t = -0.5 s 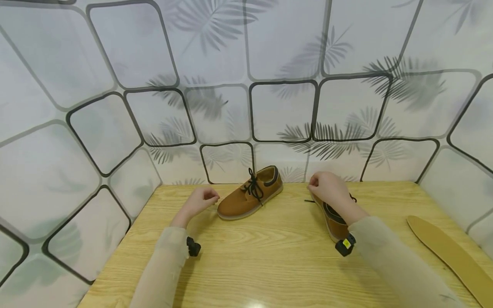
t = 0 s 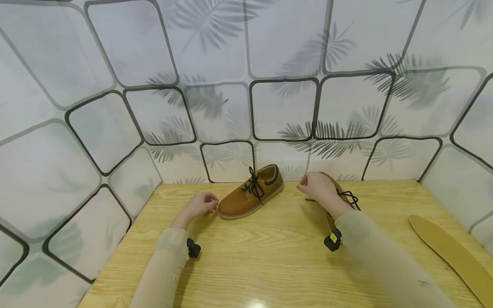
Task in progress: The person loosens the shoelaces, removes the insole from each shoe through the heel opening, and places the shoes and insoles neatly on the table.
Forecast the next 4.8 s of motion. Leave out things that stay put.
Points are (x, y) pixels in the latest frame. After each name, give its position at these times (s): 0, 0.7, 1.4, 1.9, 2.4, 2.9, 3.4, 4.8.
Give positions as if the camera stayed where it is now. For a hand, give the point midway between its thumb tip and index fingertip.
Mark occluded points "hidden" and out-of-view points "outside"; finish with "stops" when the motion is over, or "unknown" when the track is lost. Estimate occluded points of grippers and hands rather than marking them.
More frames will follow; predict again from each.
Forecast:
brown leather shoe with black laces: (251, 195) (251, 195) (251, 194) (251, 195) (251, 195) (252, 197) (251, 198) (268, 213)
left hand: (218, 202) (222, 202) (223, 201) (223, 202) (224, 202) (223, 202) (219, 201) (229, 209)
right hand: (300, 187) (285, 184) (277, 180) (278, 180) (278, 180) (279, 184) (279, 186) (307, 208)

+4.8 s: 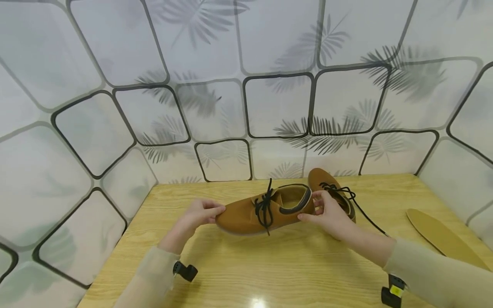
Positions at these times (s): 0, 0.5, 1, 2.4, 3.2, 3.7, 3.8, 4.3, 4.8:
brown leather shoe with black laces: (265, 212) (269, 225) (274, 237) (284, 255) stops
left hand: (225, 209) (229, 219) (232, 227) (243, 241) (244, 243) (245, 249) stops
right hand: (304, 206) (312, 220) (317, 234) (327, 253) (327, 253) (328, 254) (329, 254) (331, 249) (328, 238)

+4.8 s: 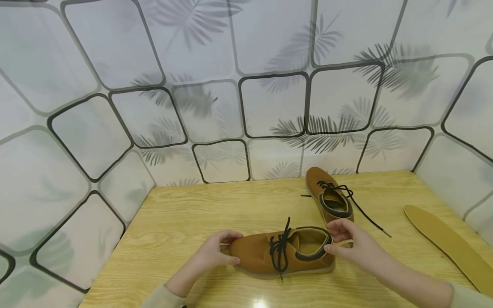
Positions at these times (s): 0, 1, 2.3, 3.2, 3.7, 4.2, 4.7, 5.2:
right hand: (325, 235) (304, 224) (287, 232) (288, 232) (287, 235) (290, 234) (291, 229) (287, 235)

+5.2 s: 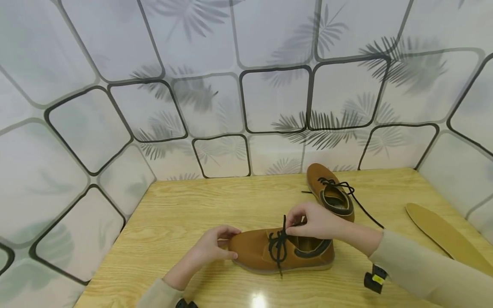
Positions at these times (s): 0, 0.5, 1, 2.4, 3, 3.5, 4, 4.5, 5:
right hand: (287, 232) (290, 229) (291, 225) (292, 222) (287, 231) (290, 229) (292, 224) (287, 233) (291, 228)

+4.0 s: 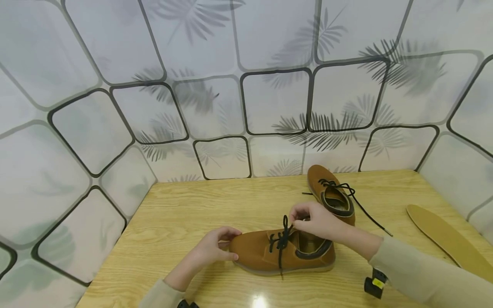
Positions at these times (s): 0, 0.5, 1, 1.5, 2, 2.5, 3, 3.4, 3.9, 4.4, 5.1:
right hand: (292, 225) (288, 234) (292, 230) (290, 226) (287, 230) (288, 227) (290, 225) (290, 230) (293, 227) (287, 232) (291, 229)

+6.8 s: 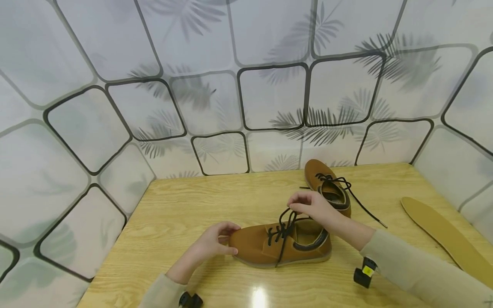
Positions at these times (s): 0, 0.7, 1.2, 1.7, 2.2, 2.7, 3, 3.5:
right hand: (288, 206) (283, 199) (280, 217) (282, 224) (282, 226) (282, 220) stops

